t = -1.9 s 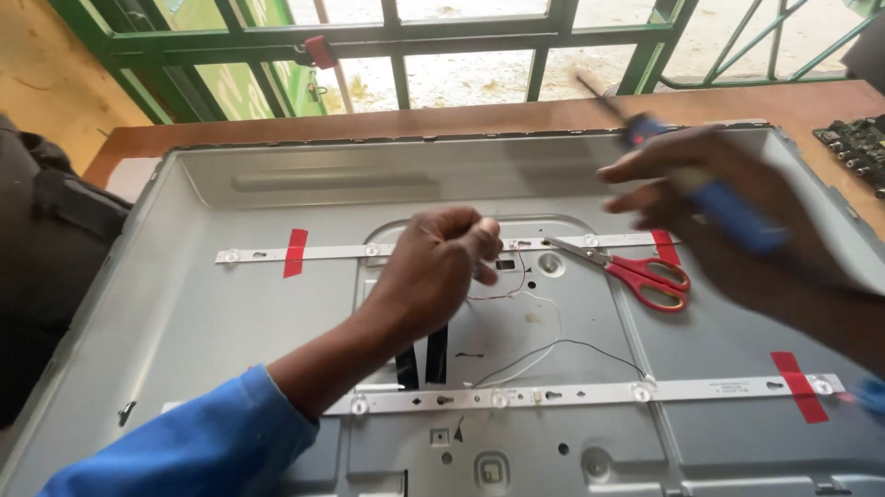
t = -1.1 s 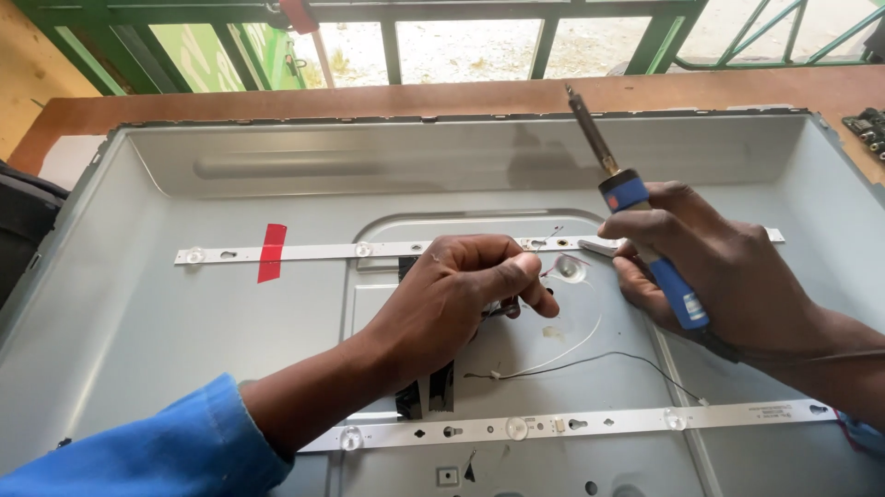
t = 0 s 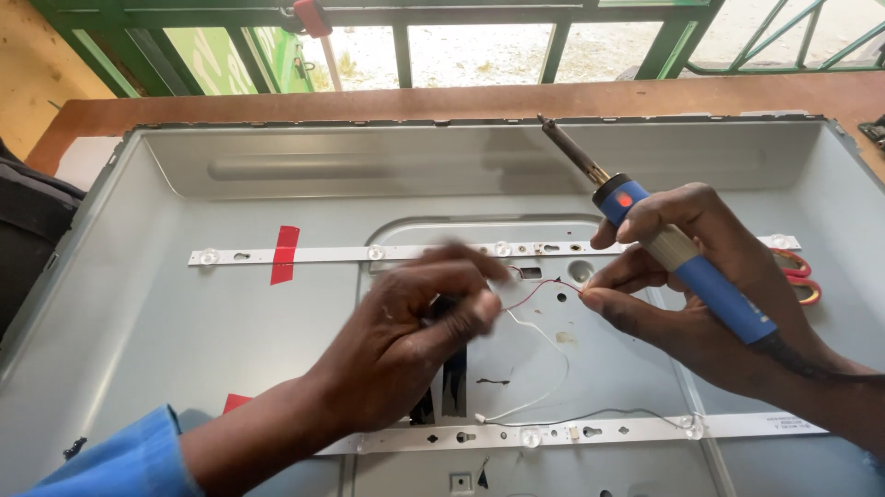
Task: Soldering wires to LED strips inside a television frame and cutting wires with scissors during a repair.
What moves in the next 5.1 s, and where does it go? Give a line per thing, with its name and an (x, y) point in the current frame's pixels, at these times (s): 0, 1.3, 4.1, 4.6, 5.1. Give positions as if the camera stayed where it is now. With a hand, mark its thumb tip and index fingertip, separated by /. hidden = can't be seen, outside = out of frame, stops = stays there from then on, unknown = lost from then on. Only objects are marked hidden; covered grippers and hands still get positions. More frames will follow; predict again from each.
blue soldering iron: (650, 228) (698, 210) hidden hidden (785, 269)
coil of solder wire: hidden (515, 370) (527, 377) (516, 381) (505, 386)
thin red wire: (536, 289) (567, 298) (527, 312) (536, 310) (532, 275)
left hand: (492, 291)/(479, 333) (566, 331)/(571, 355) (547, 355)/(522, 384) (558, 340)/(548, 366) (514, 247)/(520, 228)
right hand: (594, 305)/(632, 241) (665, 256)/(672, 201) unknown

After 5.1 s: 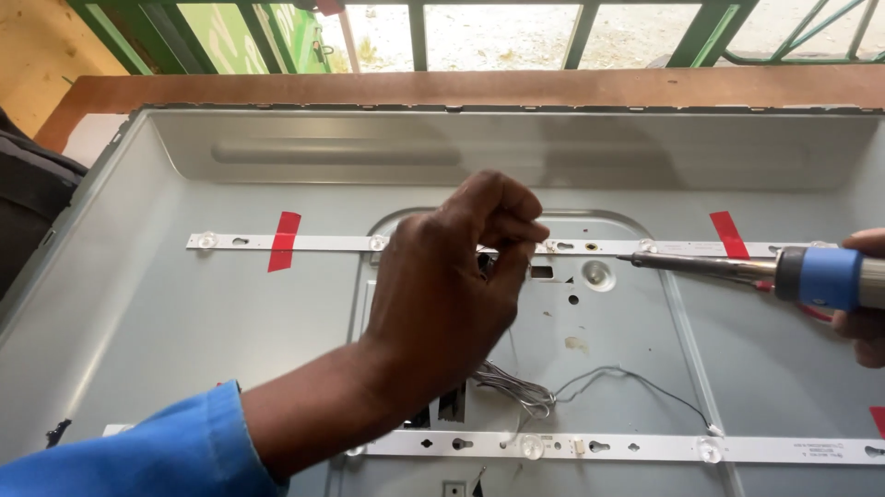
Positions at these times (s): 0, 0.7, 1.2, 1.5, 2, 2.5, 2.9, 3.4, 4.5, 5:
blue soldering iron: (816, 276) (773, 271) (746, 313) (717, 326) (691, 336) (681, 334) (666, 338) (673, 336) (690, 317) (688, 286)
thin red wire: (554, 279) (541, 241) (538, 236) (541, 233) (541, 233) (539, 235) (539, 235) (540, 234) (538, 230) (519, 221)
left hand: (521, 242)/(528, 223) (531, 230)/(553, 204) (517, 224)/(542, 192) (519, 222)/(541, 192) (515, 224)/(542, 197) (513, 225)/(537, 201) (512, 224)/(535, 202) (520, 224)/(535, 202) (519, 223)/(536, 188) (533, 179)/(527, 177)
right hand: (837, 243)/(782, 293) (843, 291)/(799, 236) (795, 365)/(782, 288) (761, 381)/(752, 306) (722, 389)/(715, 320) (712, 389)/(706, 319) (697, 394)/(677, 328) (706, 389)/(685, 321) (714, 380)/(710, 308) (716, 349)/(709, 275)

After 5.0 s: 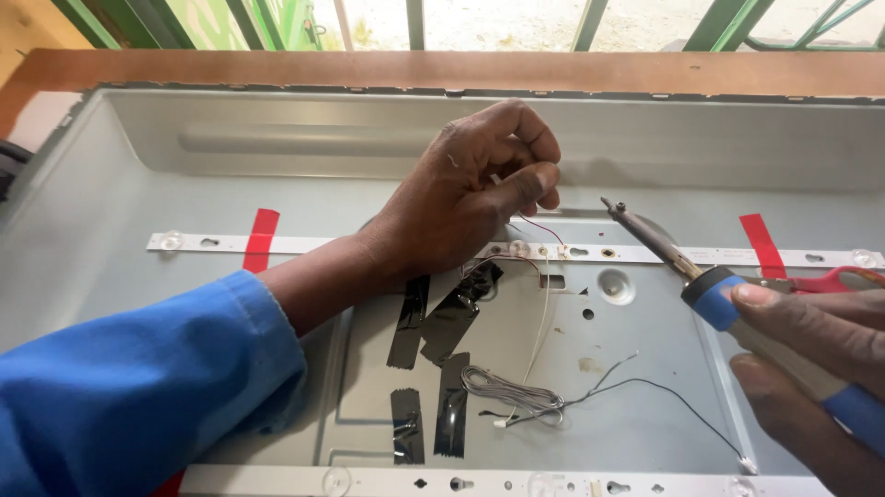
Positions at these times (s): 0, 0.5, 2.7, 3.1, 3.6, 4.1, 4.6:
blue soldering iron: (722, 300) (860, 210) hidden hidden hidden hidden hidden
coil of solder wire: (512, 392) (512, 392) (512, 392) (516, 411) (533, 402) (510, 407) (510, 407)
black and white wire pair: (608, 387) (608, 387) (608, 387) (608, 387) (608, 387) (577, 347) (591, 368)
thin red wire: (536, 225) (549, 237) (549, 237) (549, 237) (549, 237) (549, 237) (558, 272)
left hand: (553, 176)/(546, 173) (567, 197)/(561, 205) (607, 422)/(564, 367) (560, 427)/(541, 414) (563, 427)/(547, 415) (535, 364)/(503, 349) (499, 313)/(505, 319)
right hand: (751, 370)/(748, 289) outside outside (618, 329)/(618, 343) (627, 334)/(612, 342) (610, 326)/(577, 315) (577, 326)/(550, 330)

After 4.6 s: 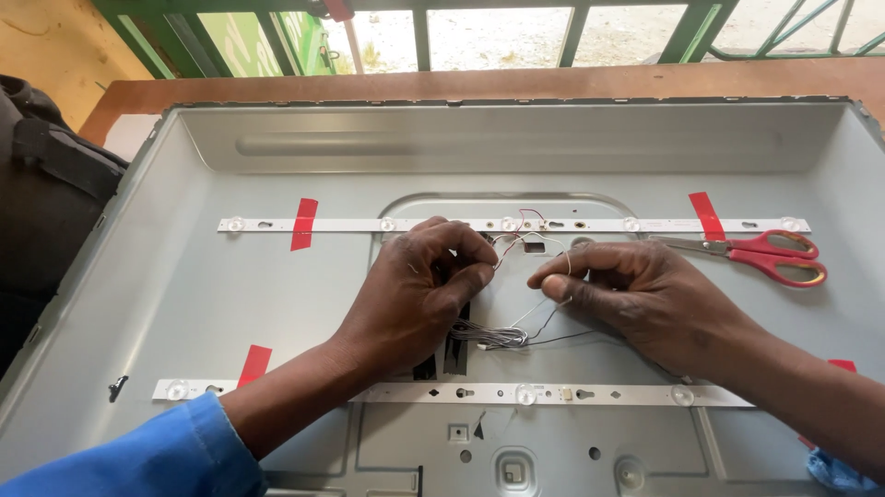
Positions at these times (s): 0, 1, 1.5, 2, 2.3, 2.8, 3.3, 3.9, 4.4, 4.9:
coil of solder wire: (491, 335) (524, 321) (506, 300) (451, 321) hidden hidden hidden hidden hidden (417, 302)
black and white wire pair: (556, 306) (571, 294) (560, 306) (549, 305) (552, 300) (554, 300) (542, 300) (548, 283) (575, 291) (580, 302)
thin red wire: (523, 228) (541, 217) stops
left hand: (486, 270)/(491, 275) (500, 321)/(512, 321) (467, 299)/(485, 307) (424, 320)/(433, 316) (527, 345)/(495, 313) (510, 344)/(482, 326) (506, 309)/(470, 326) (507, 322)/(476, 328) (549, 347)/(505, 358) (573, 402)/(530, 394)
right hand: (549, 282)/(531, 290) (599, 221)/(583, 266) (594, 232)/(573, 273) (595, 252)/(553, 273) (596, 249)/(557, 271) (598, 243)/(571, 279) (596, 268)/(561, 280) (628, 208)/(605, 201) (594, 221)/(580, 235) (582, 239)/(566, 224)

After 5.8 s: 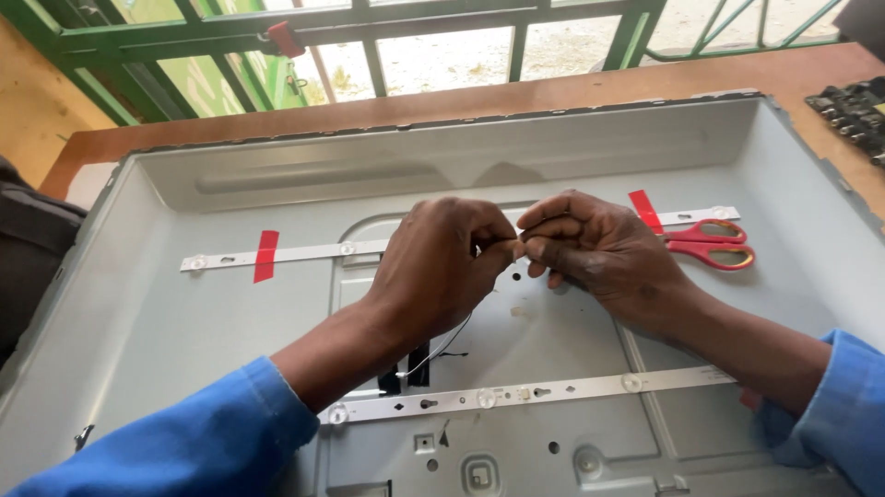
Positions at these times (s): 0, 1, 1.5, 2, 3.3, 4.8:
red-handled scissors: (694, 242) (685, 244) (603, 294) (564, 295) (617, 197) (596, 196)
black and white wire pair: (456, 333) (478, 297) (479, 303) (476, 308) (486, 308) (452, 341)
left hand: (518, 246)/(513, 260) (494, 229)/(501, 235) (506, 243)/(510, 248) (503, 254)/(522, 257) (517, 269)/(522, 276) (521, 274)/(524, 282)
right hand: (528, 247)/(523, 228) (721, 259)/(695, 230) (613, 332)/(599, 315) (573, 329)/(565, 319) (527, 268)/(528, 257) (606, 195)/(619, 203)

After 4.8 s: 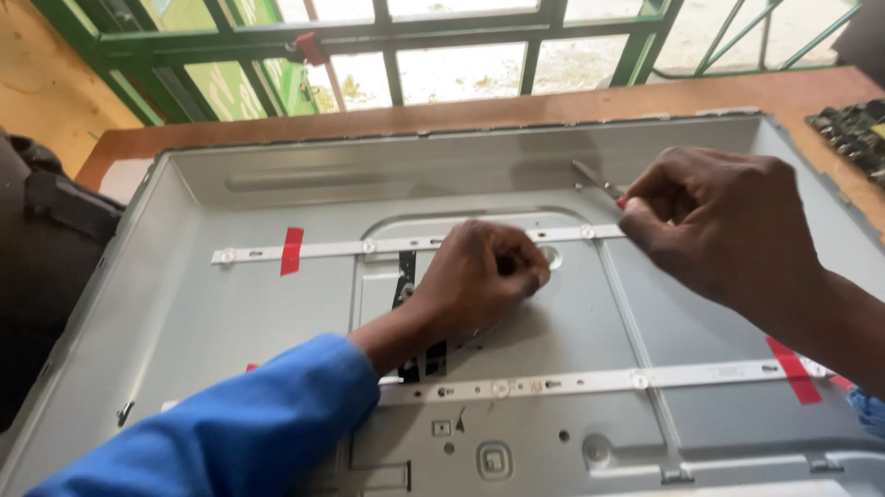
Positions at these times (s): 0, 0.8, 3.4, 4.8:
blue soldering iron: hidden hidden outside (671, 252)
red-handled scissors: (619, 200) (668, 216) stops
black and white wire pair: (477, 335) (507, 332) (734, 277) (569, 295)
left hand: (544, 274)/(547, 281) (571, 270)/(554, 285) (670, 289)/(669, 313) (534, 295)/(528, 302)
right hand: (626, 201)/(638, 209) outside outside (620, 313)/(642, 278)

